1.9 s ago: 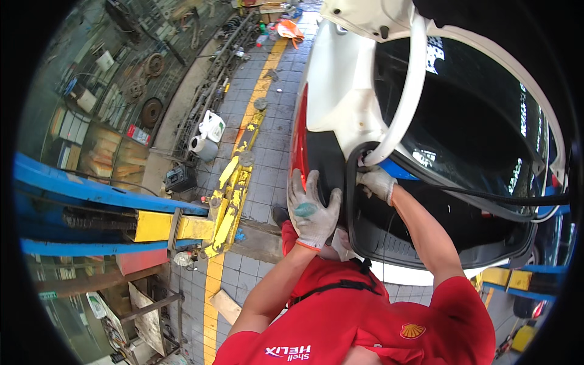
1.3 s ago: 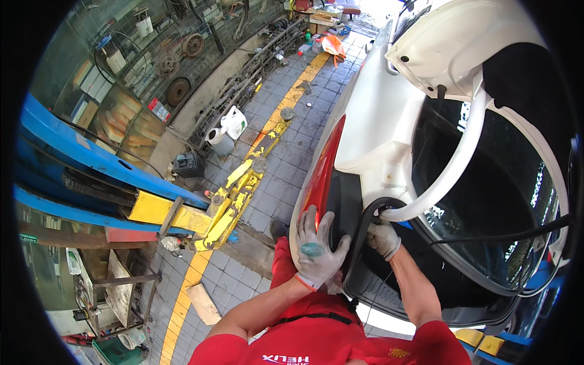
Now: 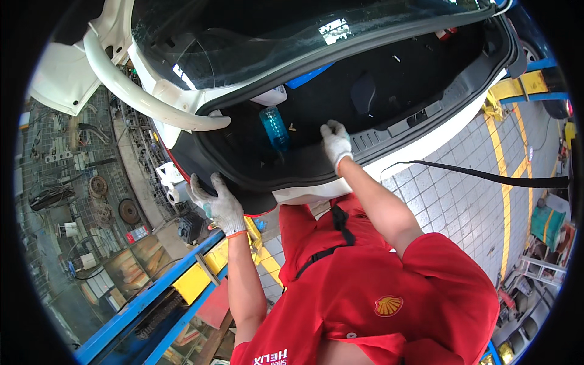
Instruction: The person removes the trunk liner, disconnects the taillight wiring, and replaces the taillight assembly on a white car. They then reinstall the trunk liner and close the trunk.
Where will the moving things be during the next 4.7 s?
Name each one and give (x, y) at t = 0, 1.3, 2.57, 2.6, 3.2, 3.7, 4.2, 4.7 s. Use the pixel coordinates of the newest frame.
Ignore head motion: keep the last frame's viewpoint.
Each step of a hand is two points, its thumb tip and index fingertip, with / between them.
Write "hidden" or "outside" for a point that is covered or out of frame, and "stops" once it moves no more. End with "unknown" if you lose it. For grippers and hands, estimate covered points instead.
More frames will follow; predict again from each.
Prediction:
dark trunk liner cover panel: (363, 93) (332, 110) (283, 129) (280, 130) (260, 144) stops
right hand: (322, 126)/(329, 121) (345, 131)/(331, 130) (301, 138)/(295, 149) (302, 134)/(296, 145) (286, 145)/(280, 139) (283, 142)/(274, 138) (289, 142)/(279, 138) (290, 140)/(280, 136)

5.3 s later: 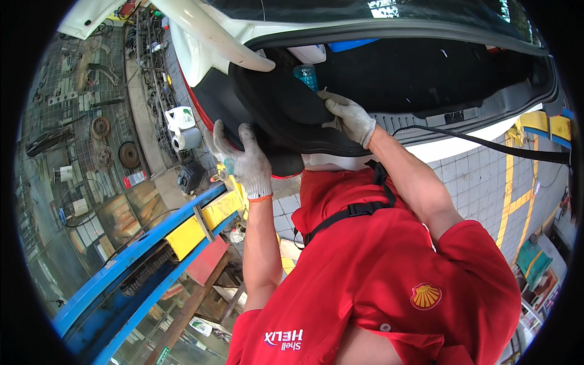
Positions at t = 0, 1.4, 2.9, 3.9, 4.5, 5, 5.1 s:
dark trunk liner cover panel: (297, 100) (299, 101) (286, 106) (269, 109) (258, 109) (266, 104) (263, 106)
left hand: (244, 126)/(218, 122) (243, 126)/(217, 123) (242, 132)/(216, 125) (257, 130)/(219, 123) (244, 133)/(223, 123) (237, 129)/(218, 122) (235, 130)/(218, 122)
right hand: (328, 100)/(318, 94) (328, 102)/(319, 95) (281, 99)/(294, 84) (273, 87)/(279, 86) (270, 89)/(277, 82) (278, 84)/(280, 83) (269, 86)/(269, 84)

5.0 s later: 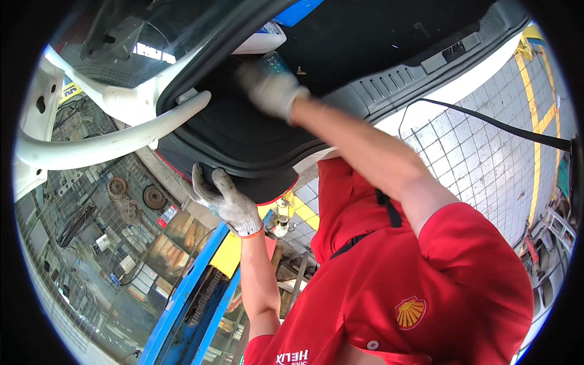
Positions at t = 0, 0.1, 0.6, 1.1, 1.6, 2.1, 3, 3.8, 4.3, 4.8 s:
left hand: (212, 171)/(196, 166) (211, 171)/(197, 166) (208, 159)/(197, 155) (201, 155)/(188, 151) (306, 122)/(280, 119) (412, 21)/(386, 16) (399, 2)/outside unknown
right hand: (240, 96)/(245, 89) (229, 104)/(233, 98) (226, 97)/(231, 89) (371, 127)/(372, 109) (504, 109)/(502, 103) (528, 99)/(524, 95) unknown

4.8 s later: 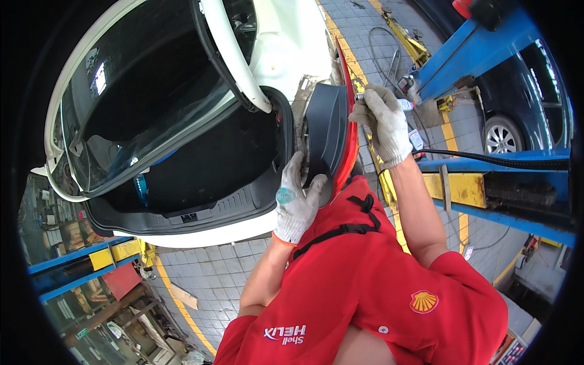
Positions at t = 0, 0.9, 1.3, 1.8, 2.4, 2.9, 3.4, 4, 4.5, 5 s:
small glass light bulb: (360, 97) (357, 95) (362, 105) (360, 109) (350, 127) (350, 126) (348, 109) (350, 126) stops
red and black taillight assembly: (330, 132) (359, 146) (360, 147) (366, 150) stops
left hand: (321, 178)/(299, 156) (354, 180)/(349, 174) (356, 195)/(349, 185) (356, 150)/(356, 131) (353, 145)/(346, 127) (355, 143)/(345, 125) (349, 144)/(344, 126) (355, 145)/(345, 127) stops
right hand: (369, 93)/(363, 90) (362, 98)/(356, 84) (366, 112)/(362, 97) (364, 115)/(359, 98) (357, 119)/(346, 114) (357, 125)/(346, 120) (355, 106)/(347, 102) (357, 125)/(348, 119) stops

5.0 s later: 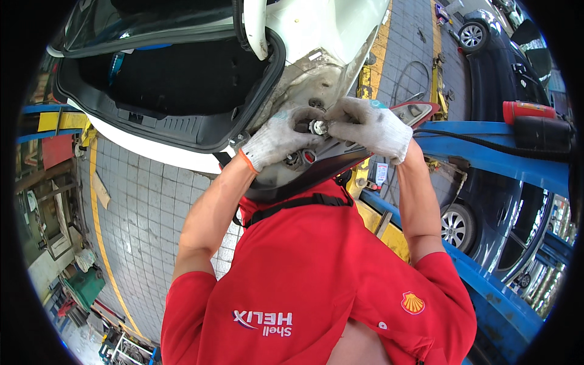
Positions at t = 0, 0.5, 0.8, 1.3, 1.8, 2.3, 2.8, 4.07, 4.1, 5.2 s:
small glass light bulb: (328, 126) (333, 118) (331, 118) (330, 126) (333, 127) (325, 159) (324, 157) hidden hidden hidden
red and black taillight assembly: (333, 155) (333, 155) (333, 155) (333, 155) (333, 155) (336, 154) (333, 159) (322, 159) stops
white bulb socket: (318, 127) (318, 122) (318, 122) (317, 126) (319, 127) (321, 139) (331, 137) (317, 151) (316, 152) (317, 156)
left hand: (323, 146)/(324, 123) (324, 137)/(324, 117) (323, 135)/(323, 115) (327, 141)/(323, 122) (328, 142)/(331, 121) (318, 146)/(333, 136) (323, 139)/(336, 135) (291, 144)/(299, 128) (287, 148)/(292, 129) (306, 195)/(296, 147)
right hand: (335, 130)/(333, 120) (343, 123)/(331, 115) (341, 122)/(328, 111) (336, 130)/(326, 120) (353, 138)/(344, 121) (354, 167)/(349, 150) (353, 126)/(345, 122) (325, 154)/(324, 143) (325, 154)/(325, 143) (326, 159)/(322, 148)

